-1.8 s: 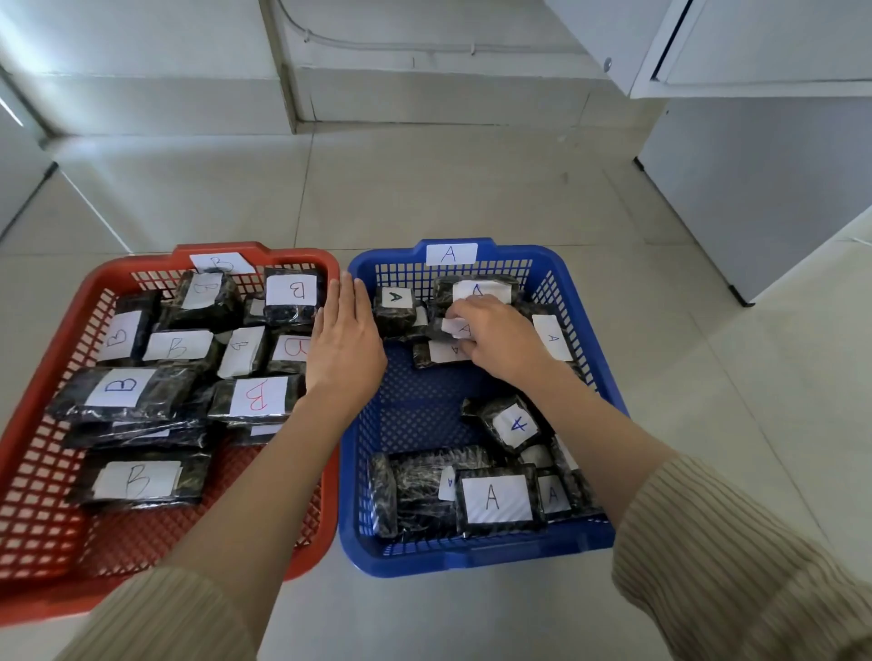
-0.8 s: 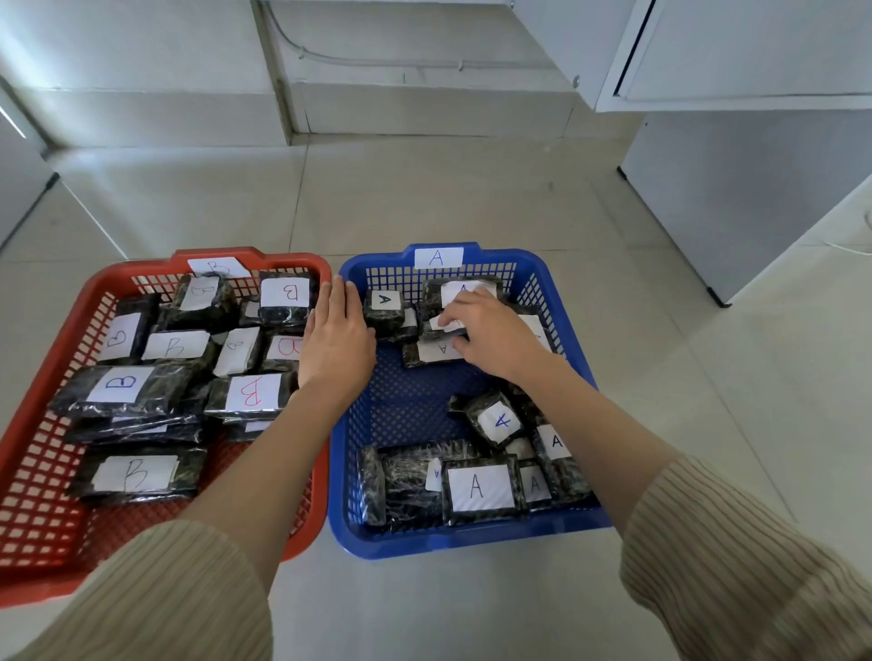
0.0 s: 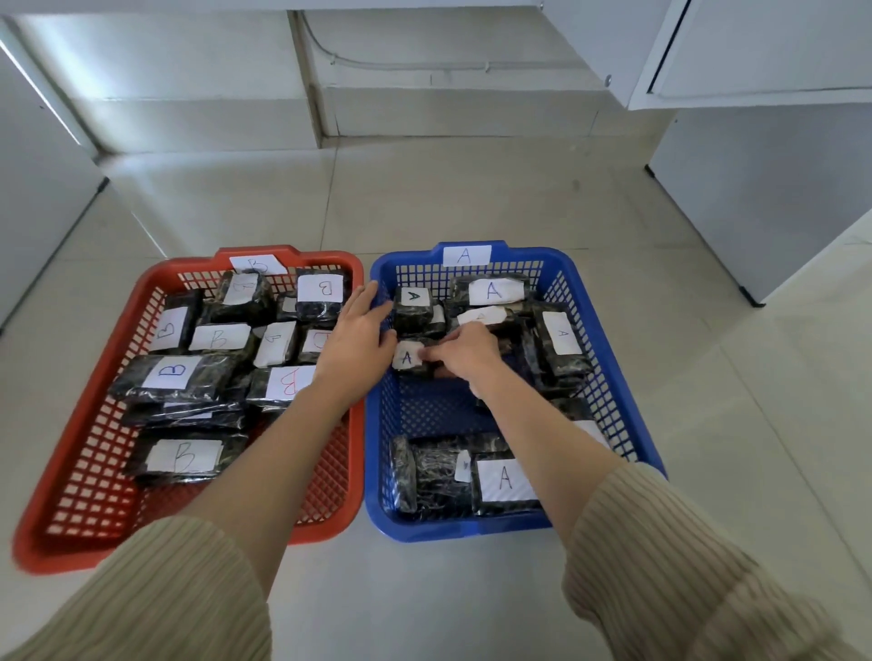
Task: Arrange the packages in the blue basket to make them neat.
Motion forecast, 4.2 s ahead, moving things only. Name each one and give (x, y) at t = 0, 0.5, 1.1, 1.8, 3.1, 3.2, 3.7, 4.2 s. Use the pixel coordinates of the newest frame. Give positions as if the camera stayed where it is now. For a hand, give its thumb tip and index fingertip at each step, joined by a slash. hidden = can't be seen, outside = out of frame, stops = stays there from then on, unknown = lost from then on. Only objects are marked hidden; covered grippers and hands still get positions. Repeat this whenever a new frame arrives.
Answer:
slim black package with white label and small A: (402, 474) (402, 471) (408, 355) (450, 390) (408, 328) (410, 326) (425, 321) (438, 333)
slim black package with yellow A label: (490, 396) (490, 396) (487, 398) (501, 411) (456, 381) (458, 386) (440, 395) (448, 386)
left hand: (391, 325)/(388, 290) (406, 469)/(413, 438) (416, 326)/(399, 333) (443, 360)/(425, 368) (395, 312)/(389, 328) (399, 310)/(393, 324) (411, 306)/(404, 313) (423, 317)/(416, 327)
right hand: (416, 354)/(435, 353) (437, 361)/(452, 354) (494, 412)/(488, 383) (512, 422)/(497, 398) (471, 345)/(503, 336) (479, 353)/(512, 349) (446, 408)/(443, 378) (454, 352)/(446, 306)

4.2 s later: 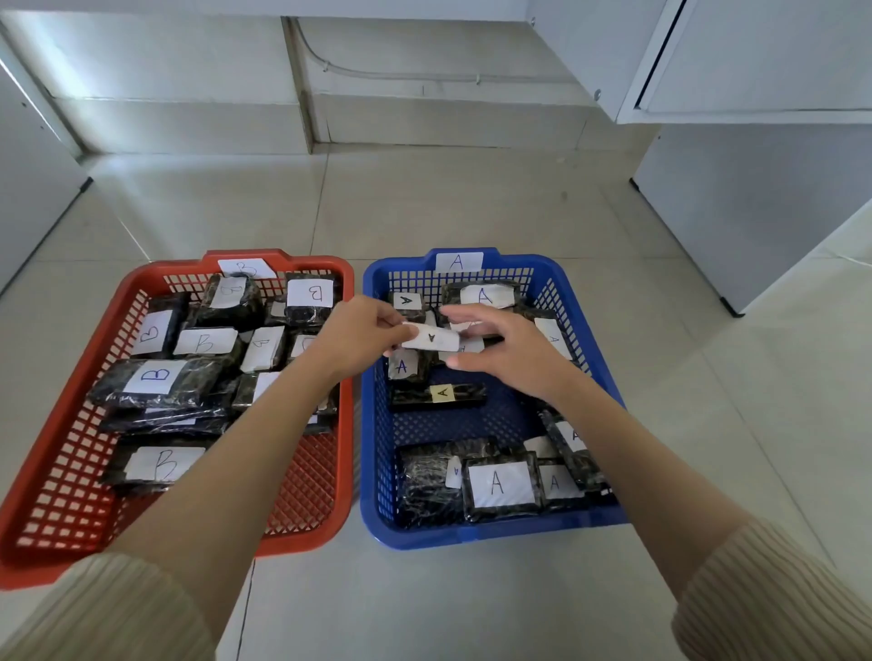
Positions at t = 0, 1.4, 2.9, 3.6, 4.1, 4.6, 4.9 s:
slim black package with white label and small A: (431, 338) (457, 373) stops
large shiny black package with tiny label: (441, 478) (441, 478) (447, 429) (445, 430) (447, 449) stops
black package with large red A label: (500, 485) (500, 485) (500, 485) (500, 485) (500, 485) (500, 485) (495, 505)
left hand: (416, 322)/(409, 333) (434, 387)/(433, 347) (422, 454)/(424, 382) (416, 449)/(427, 388) (415, 451)/(451, 394) (411, 430)/(435, 406) (416, 450)/(447, 394)
right hand: (446, 358)/(439, 312) (448, 456)/(454, 448) (453, 392)/(450, 384) (487, 400)/(461, 352) (479, 394)/(457, 354) (484, 391)/(466, 354) (475, 486)/(505, 467)

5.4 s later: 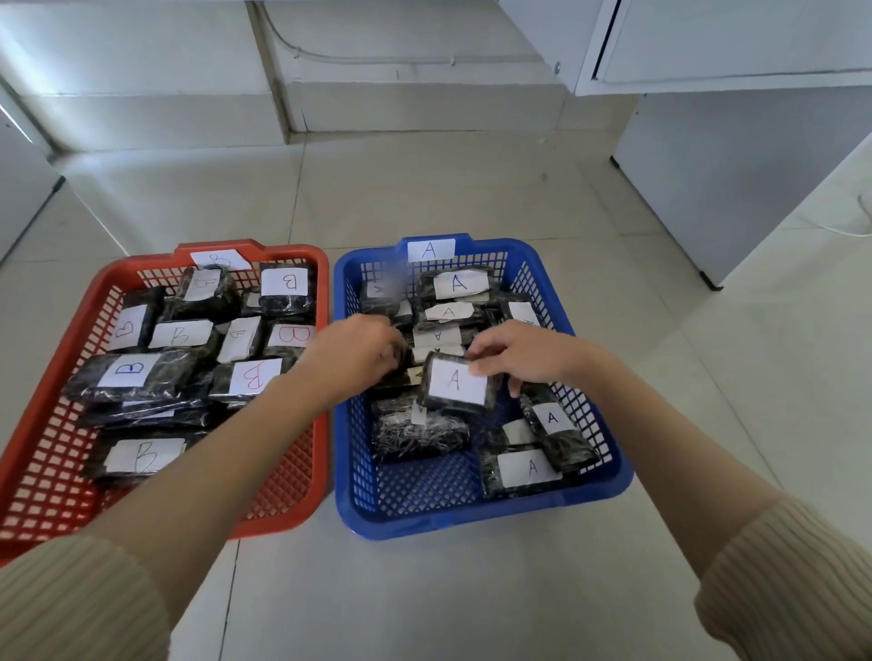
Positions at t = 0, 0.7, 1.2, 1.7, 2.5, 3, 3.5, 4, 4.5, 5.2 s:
black package with large red A label: (458, 383) (397, 411) stops
flat black package with thin blue A: (526, 469) (526, 469) (526, 469) (527, 460) (449, 412) (332, 282) (351, 281) (363, 282) (356, 274) (348, 279)
long black package with bold blue A: (553, 420) (553, 420) (553, 428) (556, 429) (493, 361) (428, 348) (402, 366) (413, 370) stops
left hand: (398, 354)/(406, 336) (359, 336)/(330, 294) (462, 371)/(464, 363) (506, 445)/(501, 422) (435, 389)/(436, 386) (316, 275)/(309, 273) (335, 273)/(332, 273) (342, 273)/(340, 275) (337, 270)/(335, 271) (323, 276)/(324, 278)
right hand: (471, 364)/(466, 366) (396, 443)/(388, 376) (523, 418)/(543, 398) (512, 405)/(531, 397) (468, 355)/(485, 342) (429, 368)/(414, 333) (398, 371)/(382, 350) (420, 360)/(404, 345) (393, 332)/(387, 320) (401, 316)/(399, 314)

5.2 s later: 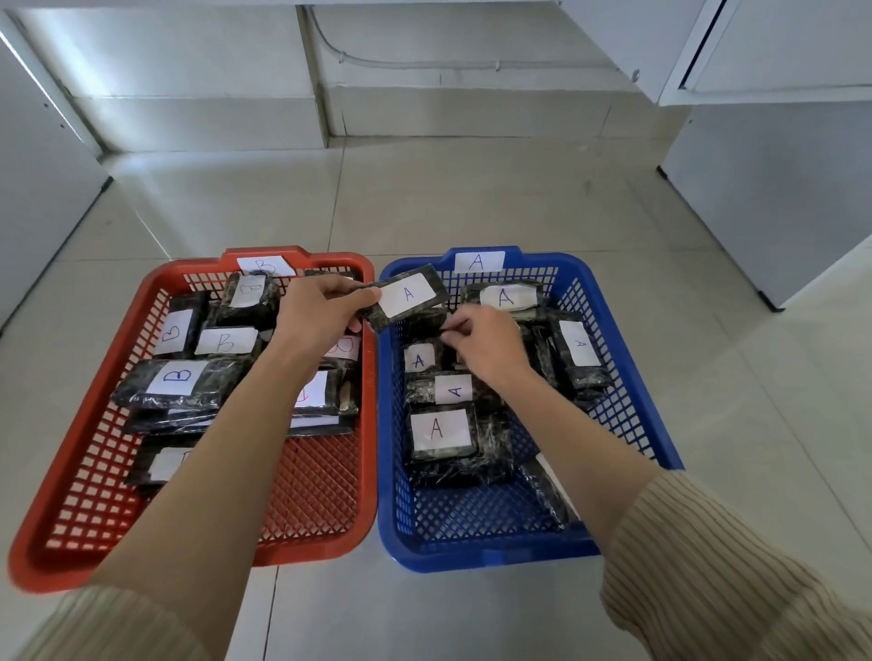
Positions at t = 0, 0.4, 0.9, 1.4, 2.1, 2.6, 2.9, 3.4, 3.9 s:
flat black package with thin blue A: (406, 294) (463, 328) (445, 354) (453, 366) (467, 373) stops
black package with large black A label: (550, 489) (550, 489) (550, 489) (550, 489) (579, 494) (564, 406) (562, 370) (576, 446) (558, 456)
left hand: (374, 289)/(373, 290) (409, 313)/(394, 300) (396, 346)/(367, 298) (439, 370)/(434, 347) (451, 377)/(448, 345) (471, 472)/(474, 401) (472, 460)/(473, 390) (526, 410)/(522, 353) (503, 474)/(519, 379)
right hand: (447, 330)/(445, 328) (485, 321)/(478, 305) (459, 338)/(486, 319) (462, 350)/(491, 334) (536, 495)/(555, 442) (534, 381)/(549, 367) (551, 344)/(565, 338) (555, 421)/(552, 410) (539, 464)/(529, 408)

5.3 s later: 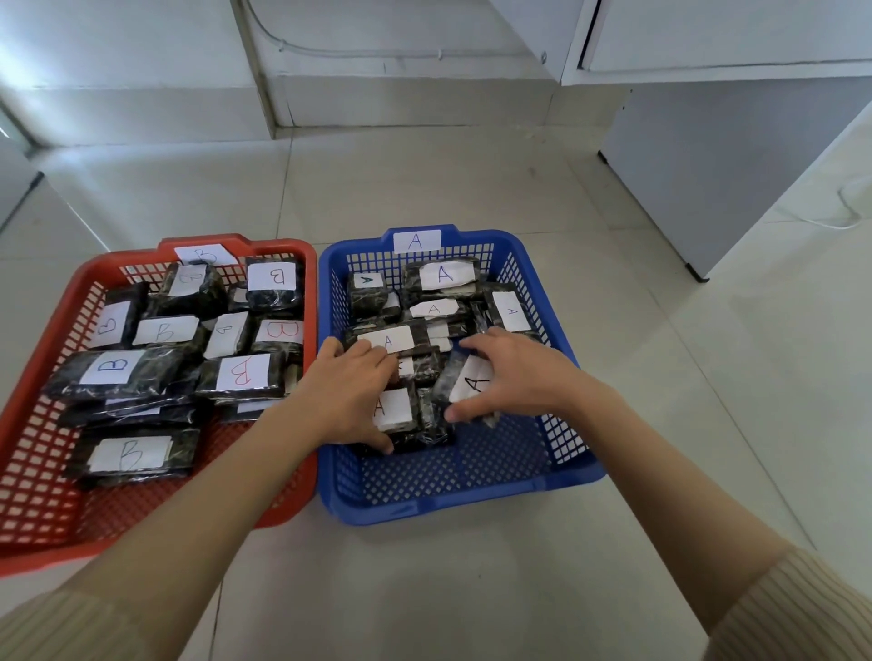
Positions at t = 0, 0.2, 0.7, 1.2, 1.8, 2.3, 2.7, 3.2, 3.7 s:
black package with large red A label: (390, 410) (390, 369) (323, 327) (336, 330) (385, 361) (376, 313) (373, 327) (383, 326) (383, 326)
black package with large black A label: (470, 383) (468, 356) (390, 400) (380, 393) (380, 389) stops
left hand: (405, 445)/(396, 367) (407, 408)/(398, 346) (343, 364)/(332, 304) (359, 363)/(344, 303) (400, 395)/(386, 327) (392, 346)/(376, 283) (388, 337)/(386, 300) (389, 369)/(391, 311) (387, 354)/(373, 309)
right hand: (442, 410)/(457, 333) (430, 362)/(450, 327) (378, 374)/(411, 365) (388, 417)/(380, 351) (428, 399)/(427, 318) (401, 389)/(409, 296) (388, 404)/(389, 308) (388, 395)/(390, 314) (397, 340)/(401, 304)

